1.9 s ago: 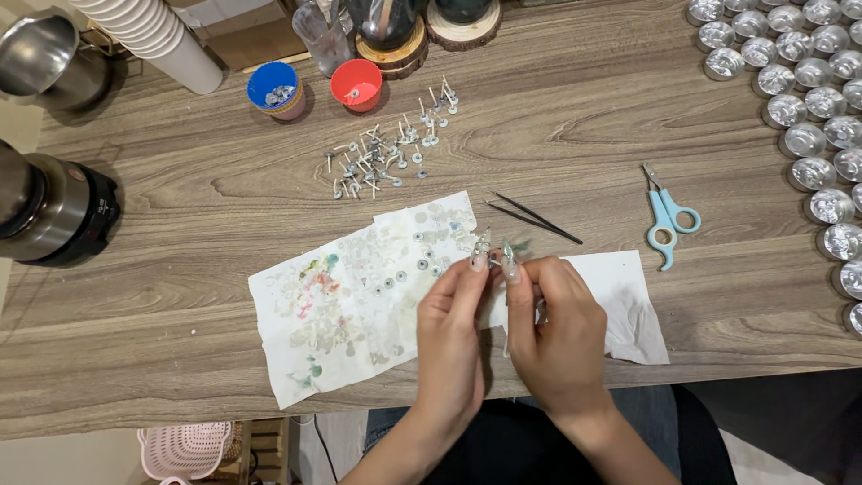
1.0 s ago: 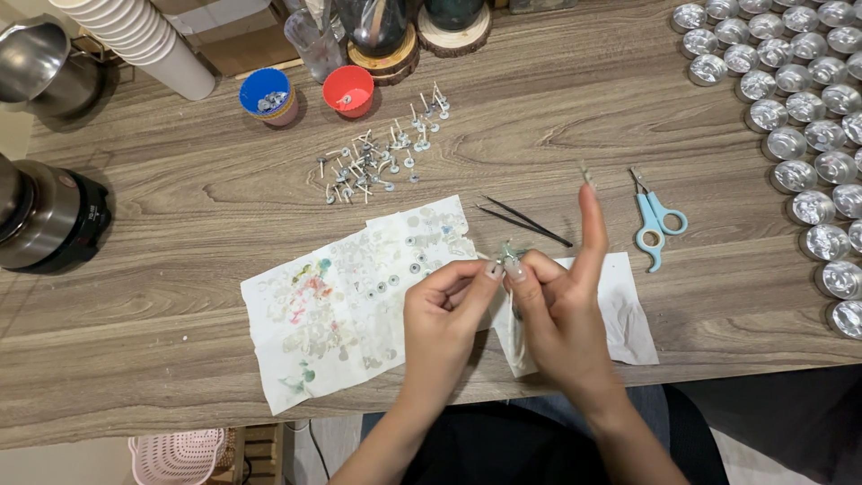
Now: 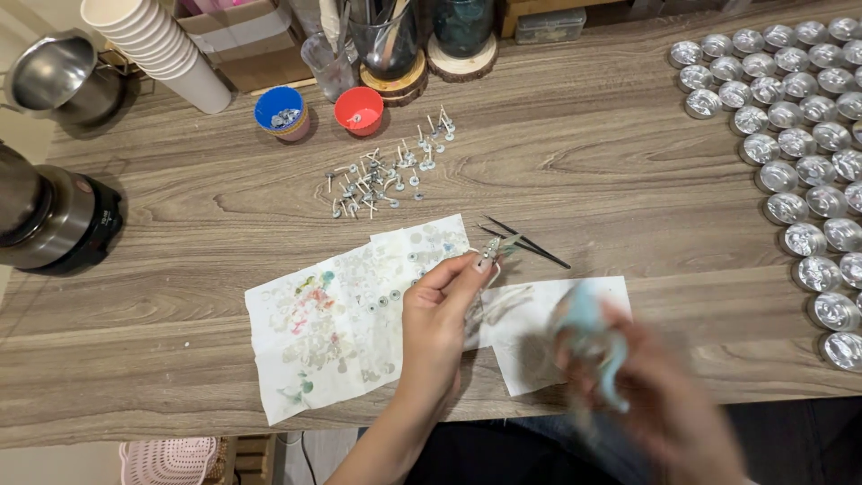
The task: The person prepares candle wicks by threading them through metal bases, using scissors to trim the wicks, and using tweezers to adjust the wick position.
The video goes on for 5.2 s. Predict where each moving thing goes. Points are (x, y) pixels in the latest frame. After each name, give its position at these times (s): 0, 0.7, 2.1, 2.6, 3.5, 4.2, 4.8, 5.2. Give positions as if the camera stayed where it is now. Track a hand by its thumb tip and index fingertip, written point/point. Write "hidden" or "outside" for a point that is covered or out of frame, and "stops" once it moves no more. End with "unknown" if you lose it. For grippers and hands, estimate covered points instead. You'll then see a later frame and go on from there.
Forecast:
light blue scissors: (587, 330) (517, 331) (642, 265) (631, 271) stops
looped white wick string: (504, 304) (508, 272) (507, 290) (533, 284) (531, 351) (467, 356) (417, 361) (418, 360)
left hand: (482, 269)/(498, 261) (485, 276)/(491, 275) (490, 294)/(486, 270) (519, 321)/(510, 317) (361, 300)/(345, 309) (370, 311)/(350, 315) (362, 311)/(351, 311) (353, 313)/(347, 308)
right hand: (606, 338)/(576, 308) (543, 337)/(492, 324) (647, 293)/(670, 248) (543, 314)/(555, 264) (524, 299)/(508, 292) (440, 299)/(434, 269) (418, 301)/(420, 277) (420, 300)/(418, 283)

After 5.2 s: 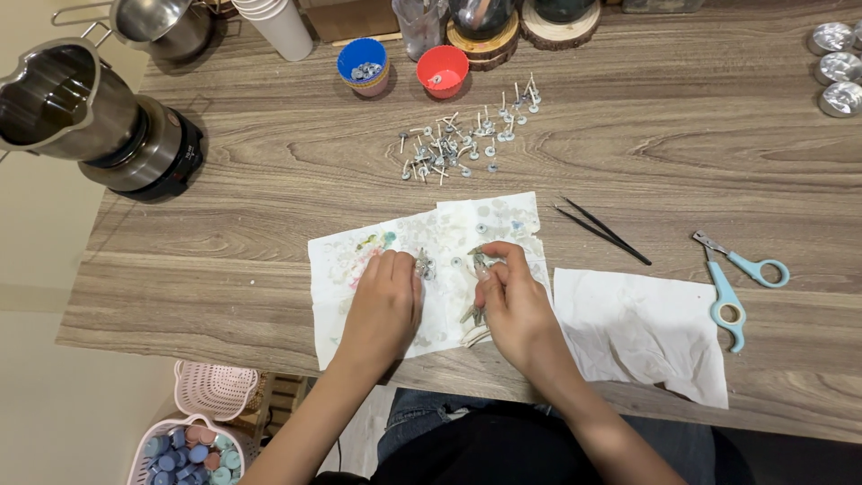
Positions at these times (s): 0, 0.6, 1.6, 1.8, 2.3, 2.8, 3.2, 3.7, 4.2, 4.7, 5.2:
looped white wick string: (477, 334) (487, 337) (496, 373) (496, 374) (497, 372) (500, 371) (499, 371) (520, 376) (546, 382) (545, 401) (551, 395)
round metal wick base: hidden hidden hidden hidden hidden hidden (417, 279) (408, 285) (468, 277) (535, 268) (542, 271)
left hand: (417, 276)/(412, 270) (422, 296)/(417, 264) (420, 299)/(410, 268) (419, 300)/(408, 264) (417, 299)/(411, 266) (418, 302)/(409, 263) (426, 289)/(419, 266) (411, 297)/(408, 280) (466, 249)/(496, 242) (515, 264)/(555, 260) (533, 269)/(563, 273)
right hand: (487, 274)/(486, 256) (484, 275)/(482, 258) (468, 297)/(431, 267) (466, 295)/(432, 264) (466, 295)/(430, 265) (468, 290)/(431, 262) (463, 289)/(435, 264) (477, 286)/(453, 243) (574, 301)/(603, 240) (571, 294)/(609, 229) (577, 287)/(630, 229)

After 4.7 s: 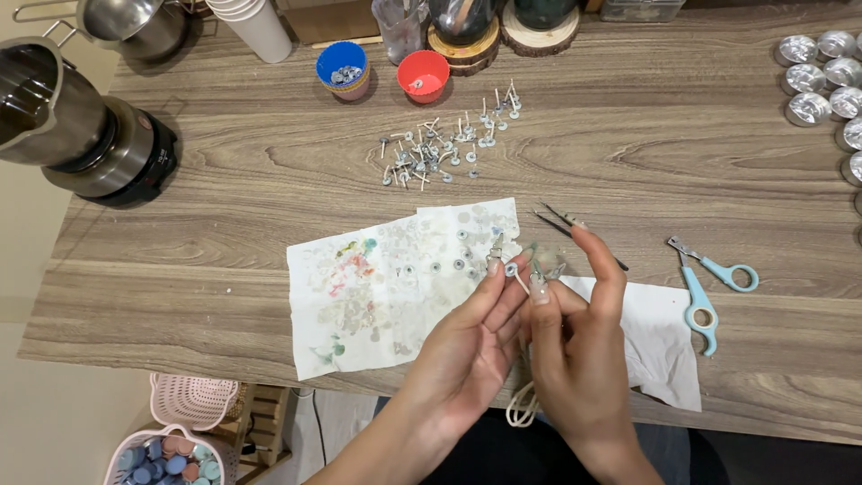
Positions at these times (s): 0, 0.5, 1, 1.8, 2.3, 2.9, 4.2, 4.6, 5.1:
light blue scissors: (703, 283) (703, 283) (703, 283) (702, 280) (725, 307) (578, 340) (708, 269) (714, 279) (714, 279)
looped white wick string: (524, 401) (529, 395) (521, 364) (570, 339) (576, 311) (544, 302) (550, 284) (555, 259) (555, 285)
round metal wick base: (510, 269) (517, 273) (533, 264) (555, 261) (554, 254) (566, 257) hidden hidden hidden
round metal wick base: (435, 267) (435, 267) (435, 267) (435, 267) (435, 267) (435, 267) (435, 267) (435, 267) (381, 267)
left hand: (490, 266)/(530, 262) (508, 271)/(539, 274) (524, 269)/(545, 268) (556, 267)/(565, 267) (552, 260)/(569, 251) (561, 265)/(576, 256) (387, 211)/(370, 190) (411, 289)/(395, 249) (410, 285)/(396, 258)
right hand: (544, 295)/(580, 232) (551, 288)/(600, 231) (553, 279)/(611, 224) (718, 328)/(763, 266) (723, 329)/(700, 292) (601, 341)/(544, 324) (720, 301)/(735, 264) (551, 262)/(586, 240) (557, 250)/(572, 243)

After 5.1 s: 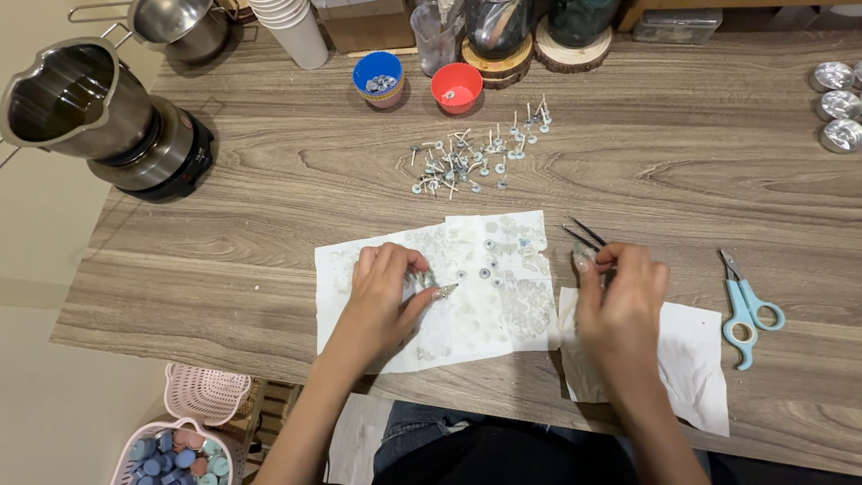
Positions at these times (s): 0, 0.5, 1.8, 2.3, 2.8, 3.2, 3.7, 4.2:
light blue scissors: (742, 303) (742, 303) (742, 303) (748, 308) (788, 305) (617, 367) (625, 365) (635, 373)
looped white wick string: (577, 301) (577, 331) (604, 331) (596, 311) (603, 314) (606, 306) (592, 295) (602, 303)
round metal wick base: (428, 279) (493, 273) (595, 283) (586, 272) (590, 260) (595, 263) (576, 251) (586, 266)
left hand: (434, 296)/(421, 268) (485, 285)/(485, 254) (583, 290)/(598, 282) (577, 281)/(590, 269) (576, 267)/(595, 263) (582, 270)/(600, 261) (557, 256)/(575, 250) (576, 275)/(593, 265)
right hand: (583, 267)/(598, 260) (587, 299)/(579, 272) (637, 285)/(685, 231) (761, 332)/(807, 292) (818, 321)/(776, 290) (667, 416)/(607, 353) (675, 421)/(598, 349) (671, 390)/(578, 375)

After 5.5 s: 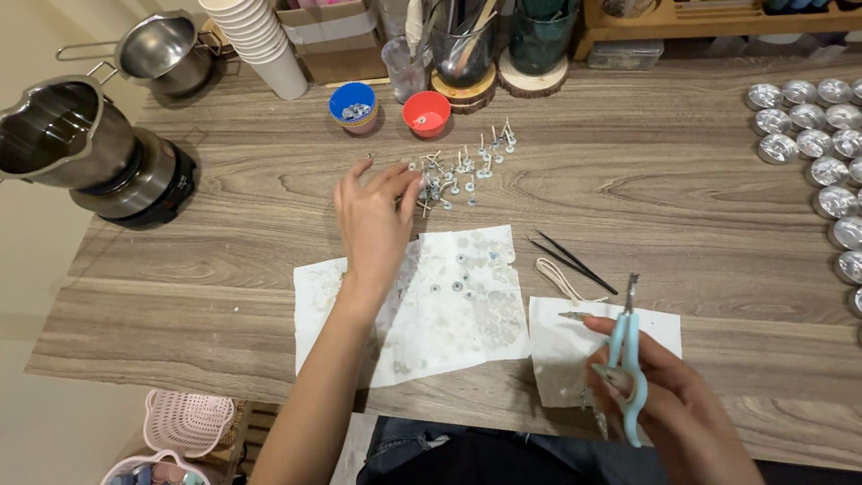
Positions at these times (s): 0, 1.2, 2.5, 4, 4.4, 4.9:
light blue scissors: (626, 353) (743, 314) (733, 322) stops
looped white wick string: (558, 279) (558, 279) (564, 283) (570, 351) (570, 357) (572, 378)
round metal wick base: (435, 287) (468, 253) (485, 247) (529, 266) (543, 273) hidden
left hand: (417, 179)/(411, 169) (464, 260)/(457, 241) (475, 254)/(498, 247) (500, 265)/(530, 259) (508, 270)/(542, 264) (516, 282)/(575, 294)
right hand: (623, 381)/(602, 336) (742, 349)/(774, 299) (587, 312)/(601, 305) (601, 317)/(576, 312) (579, 326)/(561, 329) (569, 320)/(536, 333)

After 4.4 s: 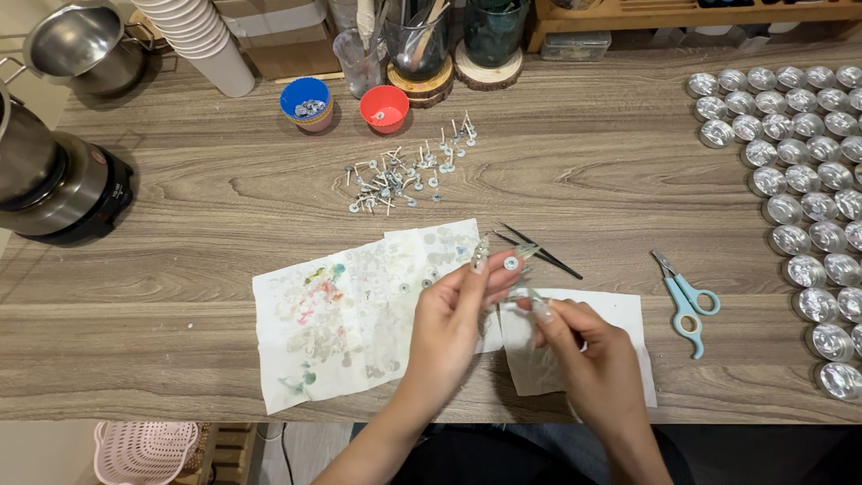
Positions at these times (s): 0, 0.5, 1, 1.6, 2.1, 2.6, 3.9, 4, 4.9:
black tweezers: (544, 255) (544, 255) (544, 255) (544, 255) (544, 255) (544, 255) (538, 224) (542, 219) (550, 172)
looped white wick string: (541, 344) (545, 364) (565, 377) (547, 362) (546, 364) (563, 377) (529, 271) (532, 268) (555, 226)
round metal wick base: (510, 263) hidden hidden hidden hidden hidden (485, 242) (486, 243) (471, 234)
left hand: (477, 262)/(510, 254) (485, 274)/(542, 281) (485, 280)/(542, 291) (482, 285)/(541, 283) (473, 279)/(543, 286) (480, 290)/(546, 297) (448, 246)/(485, 235) (447, 245)/(485, 234) (429, 239)/(470, 227)
right hand: (548, 312)/(531, 316) (538, 308)/(507, 322) (549, 307)/(523, 330) (545, 307)/(517, 326) (543, 308)/(518, 332) (548, 312)/(522, 336) (535, 243)/(555, 212) (539, 238)/(565, 203) (543, 173)/(583, 154)

